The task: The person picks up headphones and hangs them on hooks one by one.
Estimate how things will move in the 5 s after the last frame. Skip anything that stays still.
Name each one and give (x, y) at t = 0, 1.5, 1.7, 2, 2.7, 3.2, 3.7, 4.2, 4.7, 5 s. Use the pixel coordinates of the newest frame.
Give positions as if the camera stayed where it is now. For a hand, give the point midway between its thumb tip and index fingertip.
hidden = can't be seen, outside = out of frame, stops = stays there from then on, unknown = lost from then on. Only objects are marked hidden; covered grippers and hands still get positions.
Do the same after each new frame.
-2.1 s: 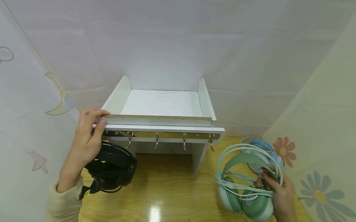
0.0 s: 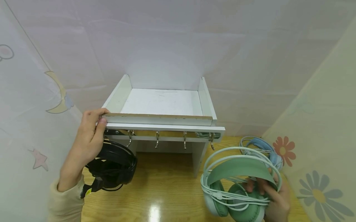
mint green headphones: (239, 187) (220, 181) (219, 181) (215, 180) (206, 180) (202, 180) (200, 179) (193, 178) (188, 178) (186, 176)
right hand: (267, 183) (247, 182) (245, 181) (242, 180) (233, 179) (230, 179) (226, 178) (219, 176) (211, 172) (209, 170)

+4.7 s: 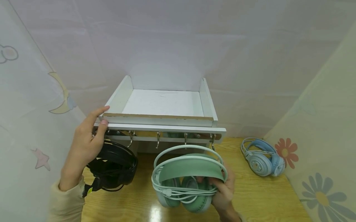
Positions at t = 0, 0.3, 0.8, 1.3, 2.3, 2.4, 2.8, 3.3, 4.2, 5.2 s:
mint green headphones: (188, 179) (187, 177) (182, 177) (176, 177) (166, 179) (166, 178) (163, 177) (163, 176) (162, 174) (163, 171)
right hand: (211, 174) (210, 171) (204, 170) (198, 172) (190, 175) (189, 174) (187, 173) (186, 171) (184, 170) (183, 167)

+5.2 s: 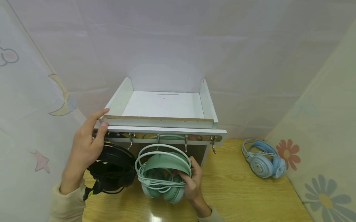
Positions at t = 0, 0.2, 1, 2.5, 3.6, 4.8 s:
mint green headphones: (164, 173) (164, 172) (163, 172) (161, 169) stops
right hand: (184, 169) (184, 168) (182, 168) (179, 163) (182, 162) (192, 166)

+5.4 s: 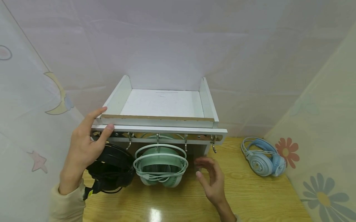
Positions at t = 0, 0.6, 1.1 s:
right hand: (203, 166) (213, 164) (226, 161)

